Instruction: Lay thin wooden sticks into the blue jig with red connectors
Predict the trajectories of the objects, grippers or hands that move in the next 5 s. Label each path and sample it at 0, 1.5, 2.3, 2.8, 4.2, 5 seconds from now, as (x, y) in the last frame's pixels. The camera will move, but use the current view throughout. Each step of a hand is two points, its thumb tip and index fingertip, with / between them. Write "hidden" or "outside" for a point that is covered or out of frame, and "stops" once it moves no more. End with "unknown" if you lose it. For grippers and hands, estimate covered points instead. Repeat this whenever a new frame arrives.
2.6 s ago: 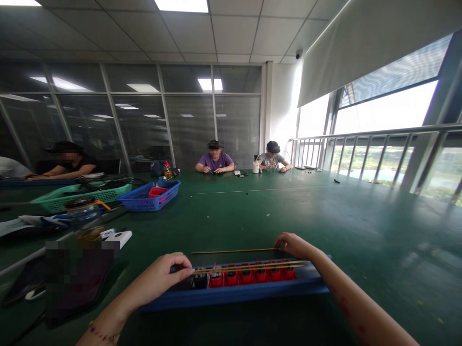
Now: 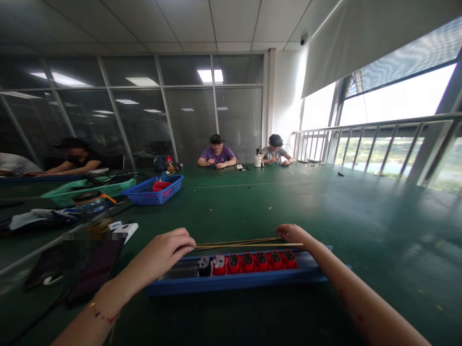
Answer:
thin wooden stick: (239, 240) (242, 230) (245, 253) (244, 252) (249, 238) (236, 242)
thin wooden stick: (239, 242) (242, 231) (246, 255) (245, 254) (250, 255) (245, 250)
thin wooden stick: (248, 245) (243, 231) (245, 255) (244, 256) stops
left hand: (193, 247)/(196, 252) (201, 239)/(204, 240) (203, 254)/(201, 256) (203, 256)/(203, 257) (199, 254)/(197, 264) (192, 245)/(192, 249)
right hand: (282, 235)/(277, 235) (285, 231)/(281, 232) (286, 245)/(286, 249) (286, 247)/(285, 252) (292, 226)/(289, 224) (280, 238)/(274, 238)

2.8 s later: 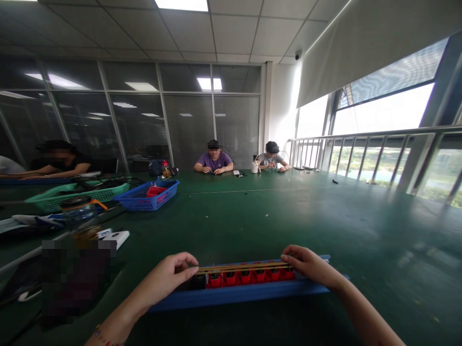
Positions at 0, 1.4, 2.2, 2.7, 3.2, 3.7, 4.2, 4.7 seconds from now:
thin wooden stick: (242, 263) (246, 248) (232, 252) stops
thin wooden stick: (242, 265) (247, 266) (243, 260) (224, 255) (234, 254) stops
thin wooden stick: (242, 268) (240, 271) (240, 271) (240, 271) (240, 271) (241, 269) (233, 254) (236, 256)
left hand: (198, 267)/(198, 269) (194, 265)/(191, 277) (187, 255)/(187, 260) (179, 253)/(176, 256) (201, 257)/(199, 259) (202, 260)/(199, 265) (178, 247)/(179, 250) (193, 259)/(193, 262)
right hand: (284, 257)/(283, 262) (290, 235)/(286, 233) (278, 247)/(271, 247) (279, 247)/(271, 247) (278, 249)/(271, 248) (276, 250)/(272, 249) (273, 243)/(271, 246) (269, 246)/(271, 247)

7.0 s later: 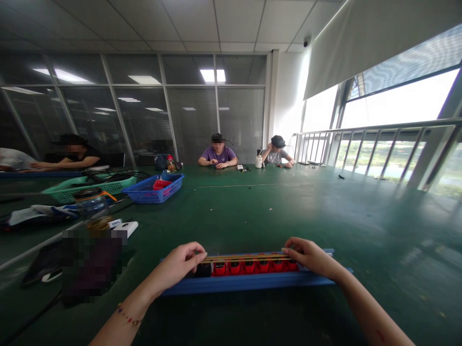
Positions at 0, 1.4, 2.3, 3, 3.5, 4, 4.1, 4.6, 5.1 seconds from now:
thin wooden stick: (247, 254) (255, 239) (237, 245) (237, 245) (237, 245) (237, 245) (237, 245) (237, 245) (240, 245)
thin wooden stick: (247, 256) (253, 256) (246, 246) (238, 246) stops
thin wooden stick: (247, 259) (248, 260) (248, 260) (248, 260) (246, 260) (242, 245) (234, 239) (239, 248) (240, 247)
left hand: (206, 253)/(205, 257) (203, 253)/(201, 261) (191, 242)/(192, 242) (204, 250)/(203, 253) (204, 260)/(202, 263) (189, 241)/(190, 244) (186, 238)/(187, 241) (204, 250)/(205, 251) (203, 247)/(210, 248)
right hand: (285, 251)/(286, 254) (297, 229)/(300, 237) (283, 238)/(276, 238) (277, 245)/(274, 244) (280, 243)/(274, 244) (278, 237)/(273, 238) (278, 233)/(272, 232) (276, 247)/(273, 244) (281, 245)/(273, 244)

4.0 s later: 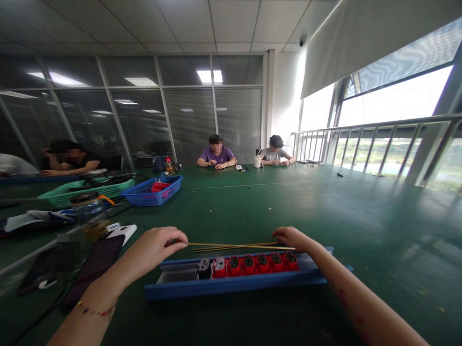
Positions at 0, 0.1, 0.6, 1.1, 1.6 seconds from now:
thin wooden stick: (235, 246) (235, 246) (235, 246) (240, 246) (242, 230)
thin wooden stick: (236, 248) (236, 248) (236, 248) (240, 247) (242, 230)
thin wooden stick: (240, 246) (233, 239) (239, 249) (240, 248) (242, 231)
left hand: (187, 243)/(189, 246) (185, 240)/(186, 243) (203, 252)/(204, 252) (202, 249)/(209, 249) (204, 237)/(208, 239)
right hand: (278, 237)/(273, 237) (278, 233)/(272, 232) (276, 246)/(273, 243) (280, 245)/(273, 244) (283, 231)/(276, 232)

